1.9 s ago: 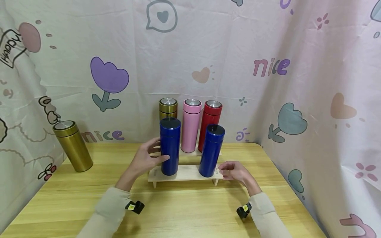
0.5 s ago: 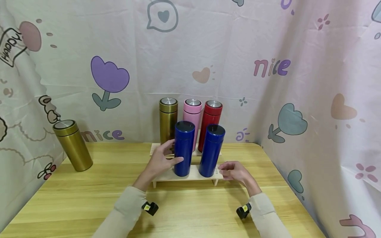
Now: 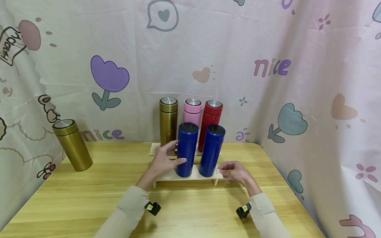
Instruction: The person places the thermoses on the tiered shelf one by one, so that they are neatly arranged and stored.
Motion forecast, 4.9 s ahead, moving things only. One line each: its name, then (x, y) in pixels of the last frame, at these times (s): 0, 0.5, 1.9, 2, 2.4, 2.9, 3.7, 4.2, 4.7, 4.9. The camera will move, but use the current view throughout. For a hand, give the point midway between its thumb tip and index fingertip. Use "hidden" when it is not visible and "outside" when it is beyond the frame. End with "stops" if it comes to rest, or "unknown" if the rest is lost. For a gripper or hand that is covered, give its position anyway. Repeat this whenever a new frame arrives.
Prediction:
left hand: (179, 150) (182, 151) (183, 152) (183, 151) (183, 151) (173, 153) (122, 150) (96, 155) (79, 157) (74, 156)

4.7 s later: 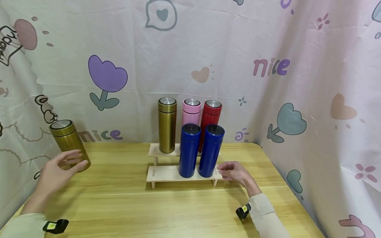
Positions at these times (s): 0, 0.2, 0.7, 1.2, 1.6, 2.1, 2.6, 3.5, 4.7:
gold thermos: (70, 145) (70, 145) (70, 145) (70, 145) (71, 145) (72, 145) (72, 145) (78, 147) (111, 138)
left hand: (76, 158) (71, 157) (58, 157) (65, 154) (66, 156) (68, 156) (69, 155) (72, 156) (107, 149)

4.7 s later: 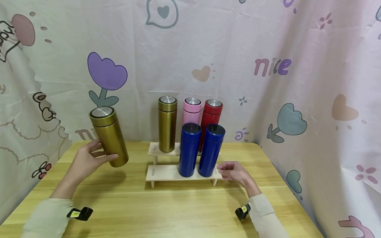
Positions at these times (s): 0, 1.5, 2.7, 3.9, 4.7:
gold thermos: (110, 137) (153, 143) (166, 149) stops
left hand: (106, 148) (148, 153) (160, 158) stops

